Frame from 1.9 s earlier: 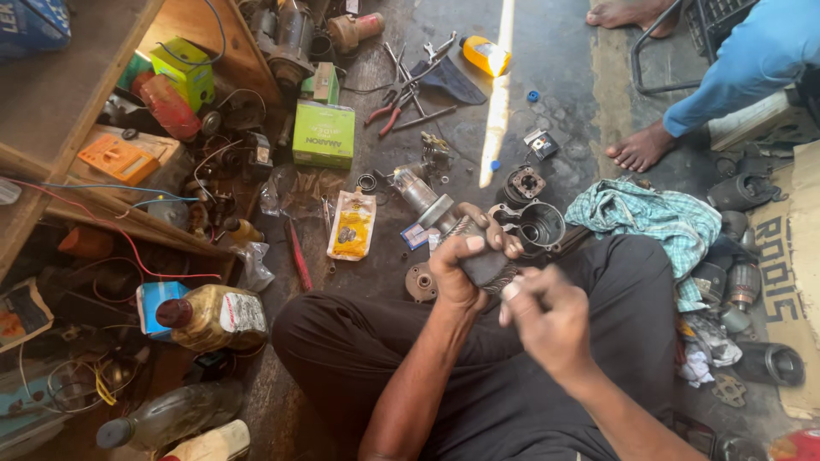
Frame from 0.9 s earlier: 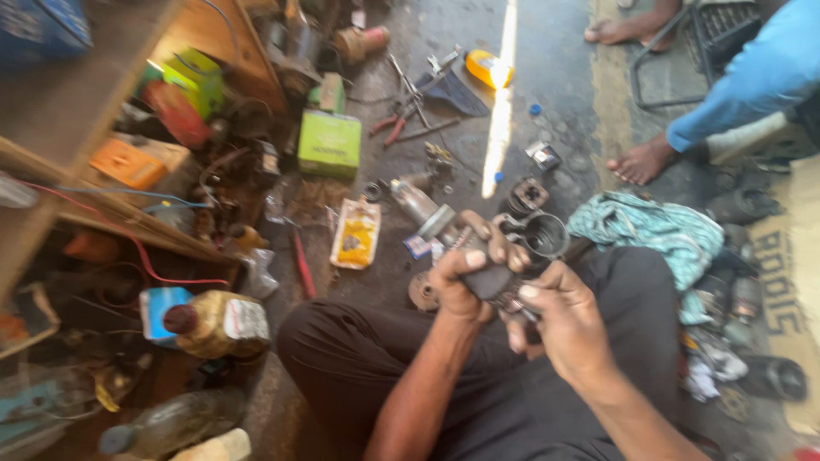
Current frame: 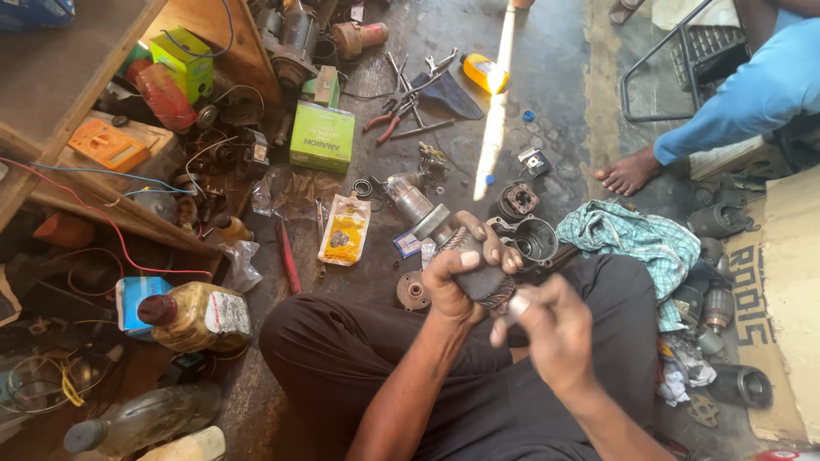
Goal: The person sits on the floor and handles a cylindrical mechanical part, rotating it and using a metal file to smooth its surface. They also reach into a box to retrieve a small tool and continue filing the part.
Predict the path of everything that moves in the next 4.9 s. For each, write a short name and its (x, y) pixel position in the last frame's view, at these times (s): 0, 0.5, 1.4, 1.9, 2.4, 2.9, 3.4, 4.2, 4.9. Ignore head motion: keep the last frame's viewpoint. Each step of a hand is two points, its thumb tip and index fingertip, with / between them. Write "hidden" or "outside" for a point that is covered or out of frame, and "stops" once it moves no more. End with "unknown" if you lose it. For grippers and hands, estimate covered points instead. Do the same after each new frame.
left hand: (465, 256)/(473, 234) (476, 262)/(482, 240) (472, 253)/(478, 231) (455, 253)/(462, 230) (451, 248)/(458, 225) (460, 249)/(464, 228) (457, 255)/(466, 232) (452, 260)/(465, 234) (460, 264)/(472, 239)
right hand: (517, 294)/(529, 304) (520, 297)/(525, 296) (508, 298)/(523, 284) (489, 303)/(502, 292) (506, 275)/(518, 282) (507, 276)/(519, 285) (511, 275)/(514, 281) (500, 318)/(505, 313) (516, 297)/(522, 301)

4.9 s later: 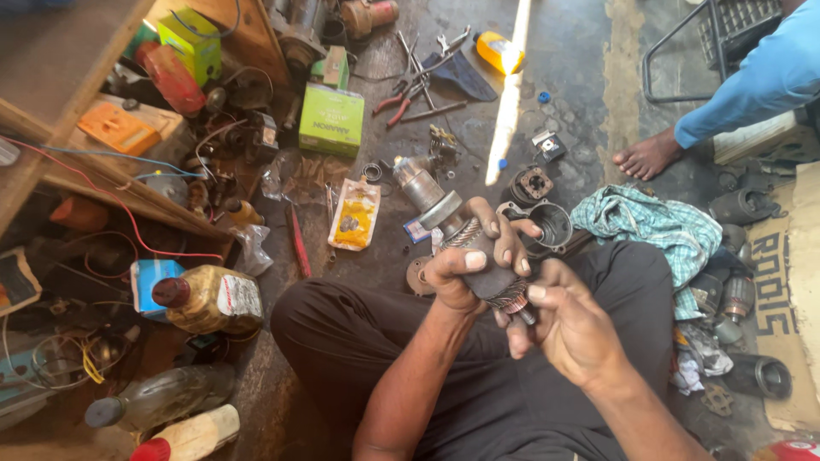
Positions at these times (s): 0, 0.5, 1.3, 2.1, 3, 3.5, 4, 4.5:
metal starter motor armature: (470, 248) (466, 245) (479, 244) (487, 244) (490, 244) (482, 240) (476, 238) hidden
small dark piece of sandpaper: hidden hidden hidden hidden hidden hidden (536, 316) (610, 316)
left hand: (476, 257)/(489, 230) (476, 256)/(488, 228) (493, 244)/(499, 223) (495, 247)/(504, 226) (501, 250)/(510, 230) (496, 235)/(498, 222) (483, 230)/(487, 218) (560, 337)/(556, 316)
right hand: (534, 290)/(540, 295) (518, 295)/(528, 297) (513, 307)/(525, 299) (530, 311)/(538, 299) (539, 298)/(548, 298) (529, 287)/(537, 292) (533, 292)/(525, 305) (618, 316)/(617, 310)

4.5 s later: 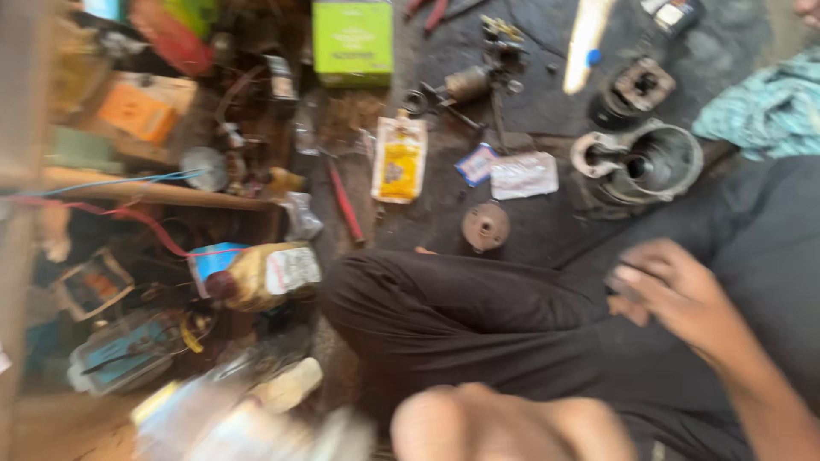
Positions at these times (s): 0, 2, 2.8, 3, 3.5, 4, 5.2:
metal starter motor armature: hidden (423, 228) (402, 234) (407, 236) (415, 233) stops
hacksaw blade with yellow mark: hidden (717, 152) (456, 259) (466, 275) (470, 256) (468, 254) (472, 267)
left hand: (539, 356)/(528, 341) (428, 223)/(424, 202) (419, 234)/(406, 211) (426, 235)/(407, 213) (431, 228)/(417, 211) (430, 223)/(427, 206) (434, 226)/(421, 210)
right hand: (629, 283)/(629, 272) (726, 209)/(761, 186) (458, 274)/(461, 227) (463, 278)/(468, 230) (469, 273)/(476, 229) stops

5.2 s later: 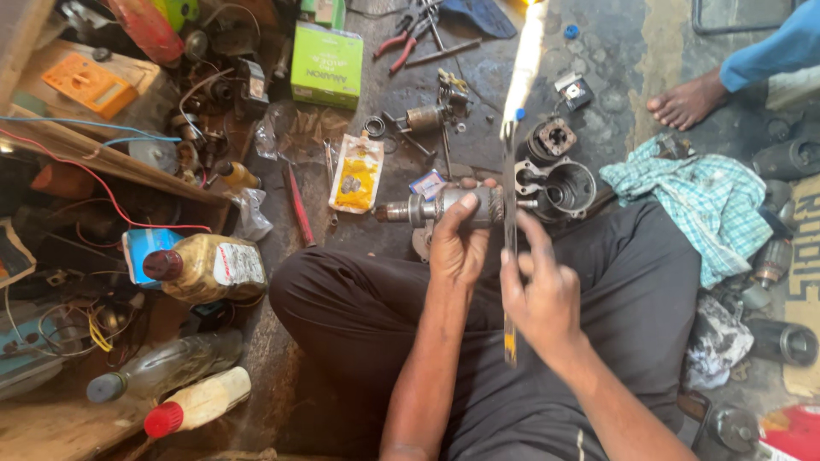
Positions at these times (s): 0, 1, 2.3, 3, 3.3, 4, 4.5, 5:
hacksaw blade with yellow mark: (510, 243) (512, 248) (505, 244) (510, 250) (510, 246) (505, 260) (509, 250) (515, 264)
left hand: (471, 203)/(457, 186) (474, 208)/(459, 185) (431, 206)/(444, 183) (466, 220)/(450, 188) (466, 225)/(452, 190) (460, 220)/(453, 184) (465, 232)/(456, 193) (470, 230)/(465, 191)
right hand: (507, 248)/(525, 205) (507, 246)/(529, 200) (501, 248)/(531, 199) (505, 252)/(530, 198) (505, 247)/(530, 196) (498, 256)/(530, 202) (502, 249)/(532, 197) (508, 267)/(539, 208)

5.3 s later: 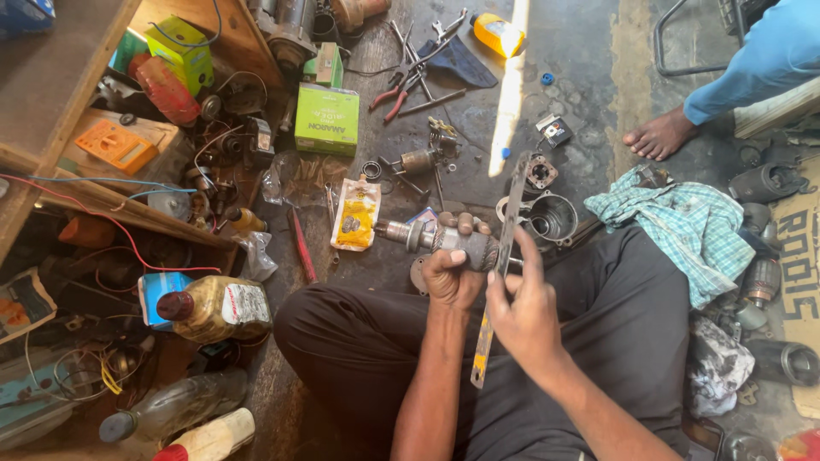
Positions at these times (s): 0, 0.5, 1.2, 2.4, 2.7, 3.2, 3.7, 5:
hacksaw blade with yellow mark: (501, 269) (497, 278) (494, 282) (502, 293) (502, 285) (502, 266) (501, 274) (510, 259)
left hand: (460, 257)/(451, 225) (467, 242)/(457, 222) (462, 246)/(447, 224) (465, 258)/(456, 226) (462, 249)/(462, 218) (463, 226)/(465, 222) (468, 227)/(465, 222) (472, 238)/(462, 225)

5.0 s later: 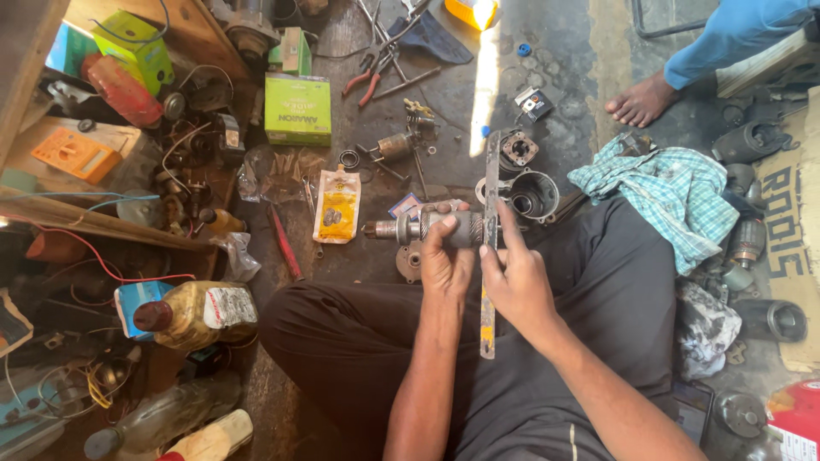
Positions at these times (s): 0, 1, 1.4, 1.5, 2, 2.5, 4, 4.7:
hacksaw blade with yellow mark: (491, 243) (482, 255) (485, 246) (486, 249) (484, 257) (490, 272) (486, 272) (486, 261)

